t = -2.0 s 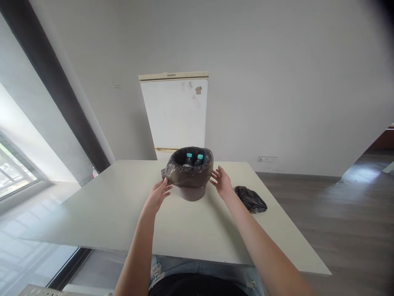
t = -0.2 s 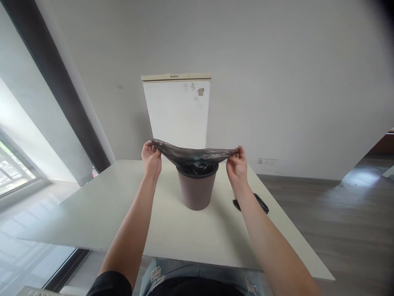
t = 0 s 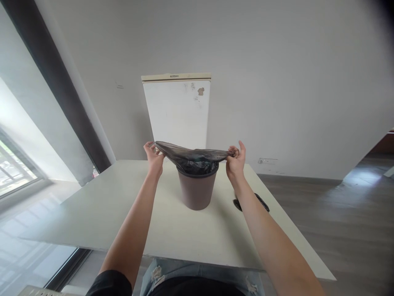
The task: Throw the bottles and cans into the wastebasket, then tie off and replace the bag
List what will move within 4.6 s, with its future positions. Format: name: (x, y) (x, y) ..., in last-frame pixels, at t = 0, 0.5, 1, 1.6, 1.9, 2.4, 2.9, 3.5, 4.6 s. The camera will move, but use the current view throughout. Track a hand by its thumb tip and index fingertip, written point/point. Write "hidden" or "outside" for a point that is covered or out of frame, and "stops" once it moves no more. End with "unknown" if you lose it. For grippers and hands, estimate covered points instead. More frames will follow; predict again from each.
left hand: (168, 151)/(156, 143) (172, 148)/(170, 146) (160, 150)/(158, 150) (154, 157)/(162, 155) (154, 145)/(161, 147) (191, 145)/(194, 143) (203, 156)/(204, 155) (191, 148)/(192, 147) (196, 149)/(196, 151)
right hand: (225, 155)/(238, 142) (221, 147)/(222, 151) (237, 148)/(238, 148) (243, 158)/(230, 160) (238, 145)/(234, 149) (208, 147)/(204, 142) (196, 156)/(203, 151) (197, 158)/(193, 158) (202, 153)/(203, 157)

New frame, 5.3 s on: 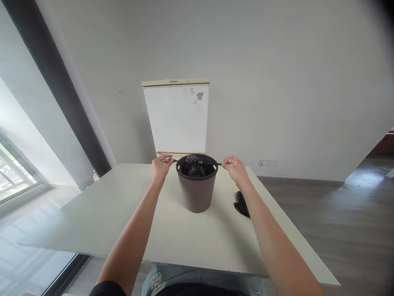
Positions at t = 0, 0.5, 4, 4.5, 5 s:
filled black trash bag: (196, 167) (197, 168) hidden hidden (233, 175)
left hand: (175, 160)/(173, 157) (172, 158)/(170, 157) (167, 192)/(166, 197) stops

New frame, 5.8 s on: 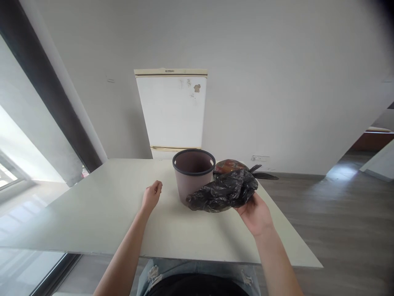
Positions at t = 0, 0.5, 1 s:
empty black bin liner: (224, 192) (218, 202) (208, 221)
left hand: (160, 184)/(161, 188) (198, 210)/(200, 202) unknown
right hand: (247, 187)/(241, 184) (235, 198)/(227, 198) (232, 199)/(236, 206)

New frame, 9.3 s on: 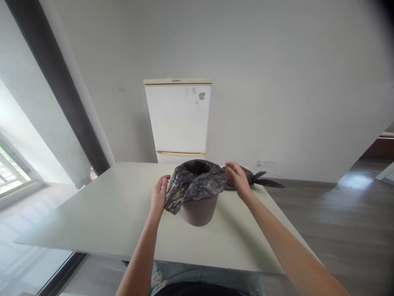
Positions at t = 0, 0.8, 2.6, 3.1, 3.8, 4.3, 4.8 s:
empty black bin liner: (195, 183) (198, 185) (200, 189) (196, 189) (194, 187) (199, 185) (199, 185)
left hand: (168, 178)/(172, 178) (179, 195)/(177, 187) (171, 203)/(172, 210) (169, 199)/(173, 203) (157, 199)/(161, 197) (184, 196)/(176, 177) (183, 210)/(176, 188)
right hand: (227, 166)/(223, 164) (232, 194)/(225, 192) (179, 175)/(182, 172) (197, 181)/(204, 185) (197, 175)/(192, 178) (221, 193)/(220, 162) (212, 217)/(217, 185)

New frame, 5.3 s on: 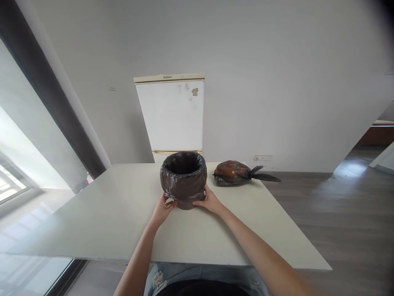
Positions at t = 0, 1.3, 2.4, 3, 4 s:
filled black trash bag: (233, 173) (232, 173) hidden (241, 205) (198, 224)
left hand: (177, 200)/(173, 190) (181, 215)/(185, 214) (182, 212)/(185, 211) (183, 209)/(183, 217) (197, 200)/(205, 196)
right hand: (193, 203)/(198, 180) (242, 178)/(246, 173) unknown

